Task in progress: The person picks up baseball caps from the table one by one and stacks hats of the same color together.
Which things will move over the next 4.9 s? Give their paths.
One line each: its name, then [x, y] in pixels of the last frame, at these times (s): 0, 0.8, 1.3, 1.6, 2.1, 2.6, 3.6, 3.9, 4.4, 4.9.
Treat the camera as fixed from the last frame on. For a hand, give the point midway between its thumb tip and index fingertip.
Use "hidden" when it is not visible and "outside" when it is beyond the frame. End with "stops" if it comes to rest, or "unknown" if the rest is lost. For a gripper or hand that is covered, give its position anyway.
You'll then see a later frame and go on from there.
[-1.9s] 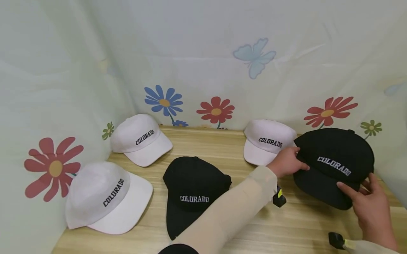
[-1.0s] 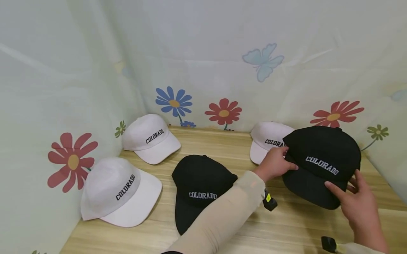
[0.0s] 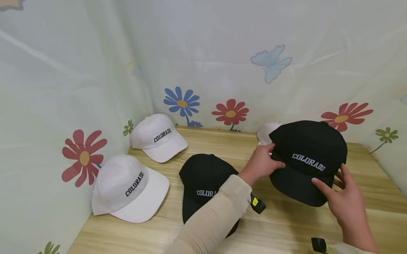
black Colorado baseball cap: [309, 162] [289, 161] [273, 159] [268, 159] [259, 157] [246, 157] [227, 160] [220, 162] [216, 167] [212, 174]
left hand: [280, 153] [263, 152] [249, 152] [244, 151] [235, 150] [224, 152] [206, 156] [201, 158] [196, 162] [195, 171]
right hand: [326, 166] [306, 164] [291, 163] [287, 161] [279, 160] [266, 162] [249, 164] [242, 165] [237, 170] [233, 176]

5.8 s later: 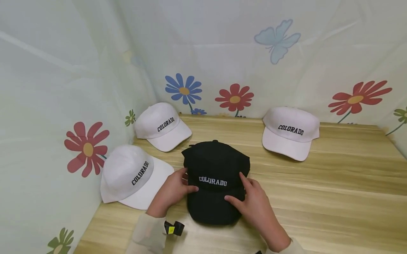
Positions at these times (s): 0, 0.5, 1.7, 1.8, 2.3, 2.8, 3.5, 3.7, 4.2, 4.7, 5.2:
left hand: [199, 176] [197, 181] [200, 179] [200, 179] [199, 179] [192, 180] [176, 184] [170, 187] [161, 190] [152, 192] [142, 197]
right hand: [235, 181] [237, 187] [240, 185] [240, 185] [242, 184] [239, 181] [211, 178] [202, 178] [185, 177] [173, 173] [164, 170]

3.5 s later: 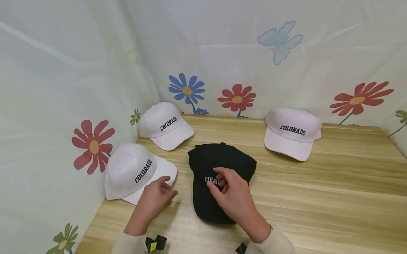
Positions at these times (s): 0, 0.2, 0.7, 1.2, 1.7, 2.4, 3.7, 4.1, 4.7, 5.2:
left hand: [179, 182] [173, 185] [164, 187] [155, 190] [145, 194] [135, 199] [130, 198] [124, 197] [123, 191] [124, 187]
right hand: [213, 176] [204, 176] [188, 175] [176, 171] [167, 168] [166, 168] [166, 177] [166, 173] [170, 174] [172, 167]

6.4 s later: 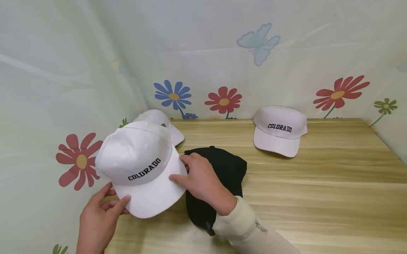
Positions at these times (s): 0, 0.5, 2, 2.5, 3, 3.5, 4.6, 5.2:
white Colorado baseball cap: [141, 168] [153, 162] [190, 154] [200, 155] [208, 158] [216, 160] [242, 167] [258, 173]
left hand: [127, 186] [138, 179] [171, 168] [179, 167] [185, 167] [193, 168] [216, 174] [229, 178]
right hand: [178, 168] [190, 163] [226, 161] [235, 164] [241, 167] [250, 170] [272, 177] [288, 184]

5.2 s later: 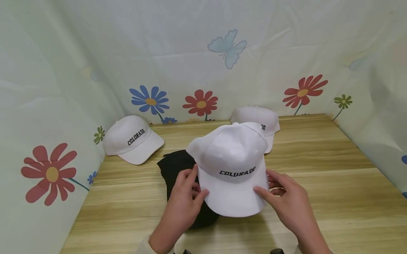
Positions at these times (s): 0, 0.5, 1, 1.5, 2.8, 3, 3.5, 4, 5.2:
white Colorado baseball cap: [233, 169] [245, 173] [255, 176] [262, 178] [261, 185] stops
left hand: [207, 176] [217, 179] [229, 183] [238, 188] [241, 200] [240, 203] [241, 205] [242, 206] [247, 194]
right hand: [261, 177] [271, 181] [280, 186] [288, 191] [286, 197] [284, 197] [280, 197] [280, 198] [281, 192]

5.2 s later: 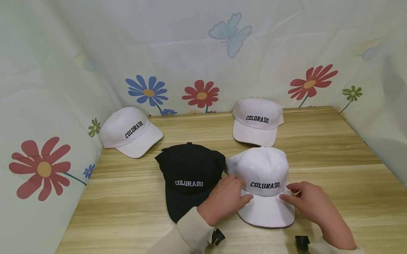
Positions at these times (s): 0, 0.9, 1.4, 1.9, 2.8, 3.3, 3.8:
left hand: [248, 191] [250, 159] [252, 146] [250, 137] [247, 129] stops
right hand: [283, 190] [291, 162] [290, 151] [291, 146] [285, 141] [280, 141] [277, 140]

